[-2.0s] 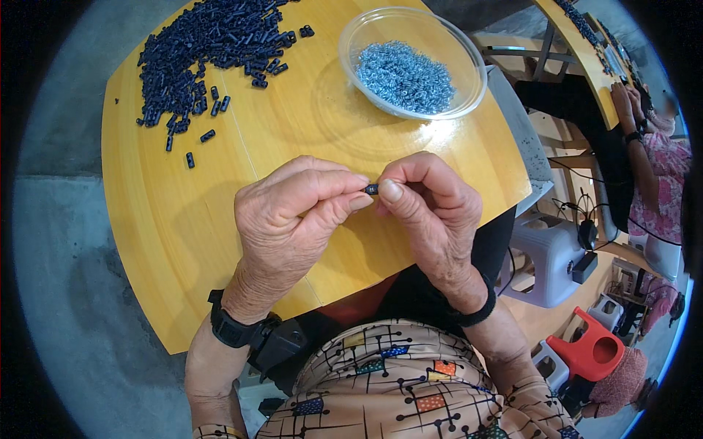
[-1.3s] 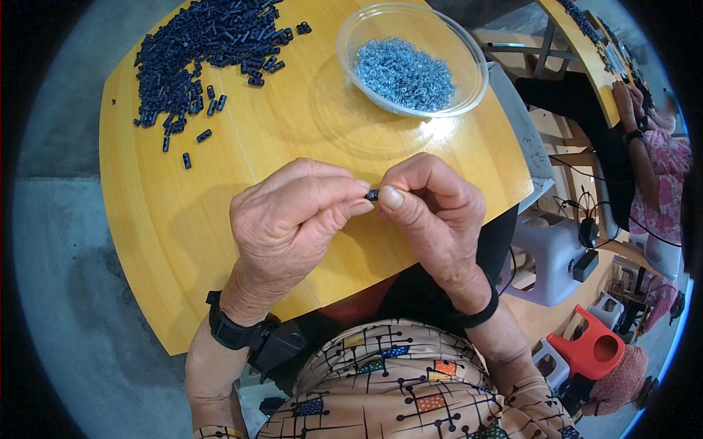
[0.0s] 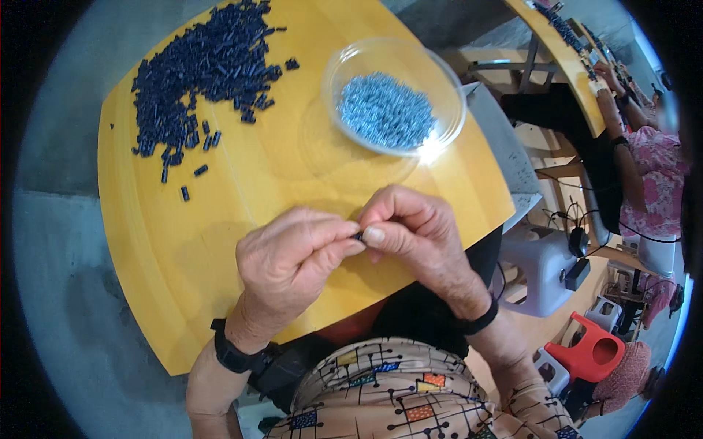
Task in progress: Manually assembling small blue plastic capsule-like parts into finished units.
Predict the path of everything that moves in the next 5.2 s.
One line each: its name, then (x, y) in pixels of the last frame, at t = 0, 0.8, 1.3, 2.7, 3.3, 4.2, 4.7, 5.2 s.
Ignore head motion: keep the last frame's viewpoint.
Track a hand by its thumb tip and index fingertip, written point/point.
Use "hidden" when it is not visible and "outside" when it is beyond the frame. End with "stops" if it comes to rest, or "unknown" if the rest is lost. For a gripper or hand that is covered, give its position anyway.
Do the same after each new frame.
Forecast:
dark blue plastic housing: (359, 235) (344, 211) (251, 199) (242, 193) (239, 194) (283, 225) (286, 229) (289, 230)
small dark plastic plunger: hidden hidden hidden (200, 135) (213, 132) (292, 224) (294, 229) (299, 227)
left hand: (356, 243)/(345, 226) (336, 220)/(330, 207) (247, 207)/(247, 198) (241, 202)/(233, 188) (239, 204)/(233, 192) (279, 232)/(271, 218) (282, 234)/(275, 222) (286, 235)/(277, 224)
right hand: (366, 231)/(368, 233) (375, 201)/(367, 211) (289, 218)/(283, 184) (212, 133)/(202, 127) (221, 140)/(226, 129) (300, 220)/(300, 214) (302, 228)/(306, 223) (308, 222)/(307, 220)

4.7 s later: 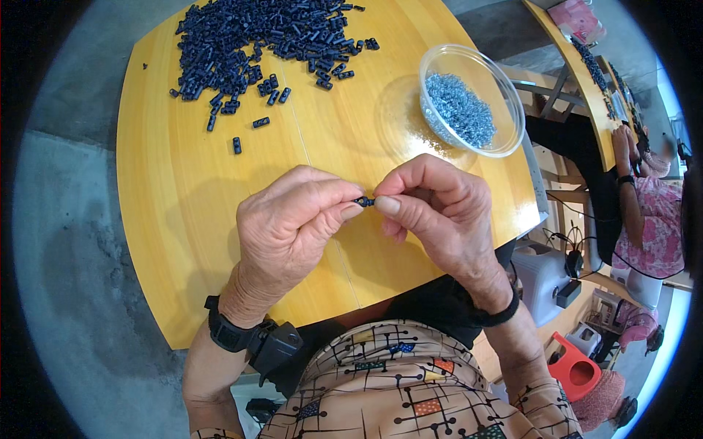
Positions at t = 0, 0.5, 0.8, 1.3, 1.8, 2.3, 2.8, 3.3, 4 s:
right hand: (381, 202)/(383, 197) (381, 198)/(378, 196) (379, 197)/(376, 198) (376, 194)/(373, 198) (373, 193)/(369, 194) (372, 197)/(368, 187) (377, 204)/(370, 193) (374, 205)/(371, 195) (378, 204)/(373, 199)

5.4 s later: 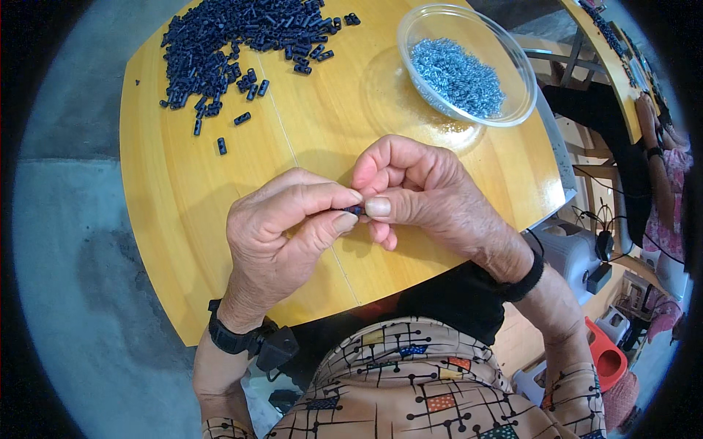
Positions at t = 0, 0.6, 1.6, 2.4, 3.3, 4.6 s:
dark blue plastic housing: (353, 210) (334, 201) (342, 211) hidden hidden (345, 189)
small dark plastic plunger: (362, 209) (346, 199) hidden hidden hidden hidden
left hand: (347, 216)/(345, 198) (332, 201)/(334, 192) (338, 213)/(344, 204) (354, 214)/(351, 207) (364, 220)/(356, 216) (347, 202)/(342, 193)
right hand: (367, 202)/(359, 190) (365, 194)/(349, 170) (371, 219)/(362, 167) (353, 214)/(343, 188) (364, 226)/(339, 176) (367, 213)/(341, 179)

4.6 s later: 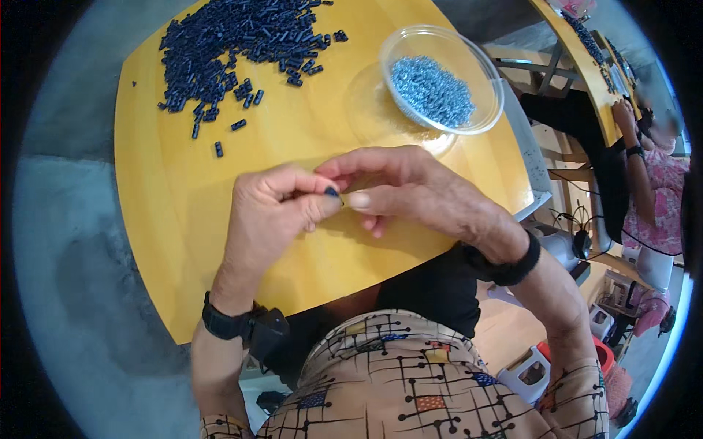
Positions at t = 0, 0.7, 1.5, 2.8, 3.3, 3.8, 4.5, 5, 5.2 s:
dark blue plastic housing: (332, 192) (329, 210) hidden hidden hidden hidden hidden hidden hidden
dark blue plastic housing: (238, 125) (238, 125) (238, 125) (249, 134) hidden hidden hidden hidden (249, 142)
small dark plastic plunger: hidden hidden hidden hidden hidden (244, 93) (308, 121) (368, 153) (368, 153)
left hand: (334, 203)/(329, 196) (317, 203)/(330, 195) (225, 142)/(219, 133) (241, 135)/(235, 125) (258, 139)/(248, 131) (244, 134)/(239, 130) (249, 128)/(243, 126) (259, 139)/(253, 135) (254, 143)/(250, 138)
right hand: (352, 212)/(328, 183) (327, 239)/(319, 195) (547, 181)/(553, 162) (257, 110)/(257, 96) (248, 108)/(248, 93) (258, 101)/(257, 89) (361, 151)/(358, 145) (395, 172)/(385, 139) (424, 176)/(418, 136)

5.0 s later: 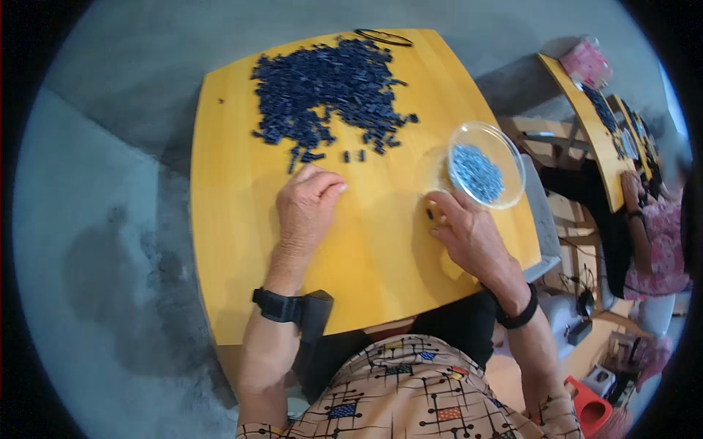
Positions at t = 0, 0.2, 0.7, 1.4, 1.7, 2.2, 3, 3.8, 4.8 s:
dark blue plastic housing: hidden (335, 188) (346, 194) (362, 203) (365, 201) (366, 203) (369, 205) stops
left hand: (340, 187)/(336, 182) (335, 189)/(333, 184) (351, 202)/(348, 198) (357, 208)/(354, 201) (360, 204)/(356, 198) (362, 206)/(358, 200) (366, 209)/(366, 200) stops
right hand: (441, 230)/(438, 205) (464, 234)/(463, 205) (477, 172)/(479, 159) (469, 169)/(468, 164) (473, 164)/(473, 159) (472, 165)/(472, 160) (481, 154)/(475, 147) (465, 150)/(470, 150) (463, 167)/(463, 161)

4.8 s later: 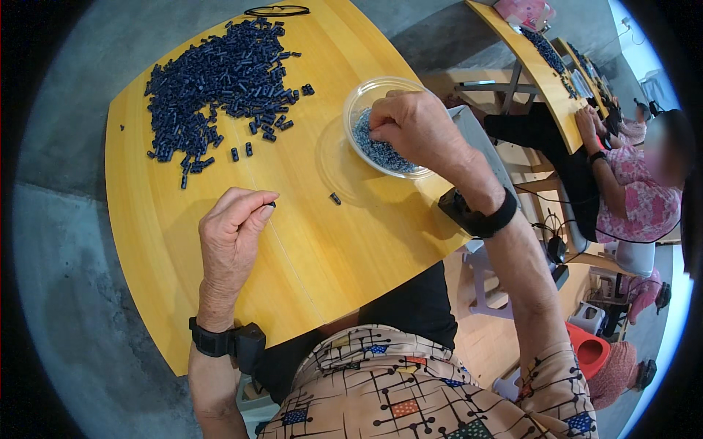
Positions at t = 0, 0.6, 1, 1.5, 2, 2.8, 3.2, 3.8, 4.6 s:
dark blue plastic housing: (271, 204) (273, 209) (309, 235) (310, 236) (307, 233) (316, 242) (317, 245) (313, 246) (311, 244)
small metal spring: hidden (381, 107) (330, 224) (318, 234) (318, 228) (321, 239) hidden hidden hidden
left hand: (269, 209)/(269, 197) (270, 212)/(273, 203) (301, 237)/(312, 228) (297, 237)/(310, 228) (296, 235)/(304, 222) (311, 246)/(309, 237) (308, 242)/(312, 239) (303, 234)/(307, 242) (300, 230)/(306, 240)
right hand: (379, 131)/(378, 125) (396, 110)/(389, 110) (339, 224)/(328, 217) (325, 233)/(314, 222) (332, 228)/(324, 220) (327, 234)/(326, 234) (327, 237)/(327, 237) (318, 242)/(321, 236) (318, 241)/(316, 231)

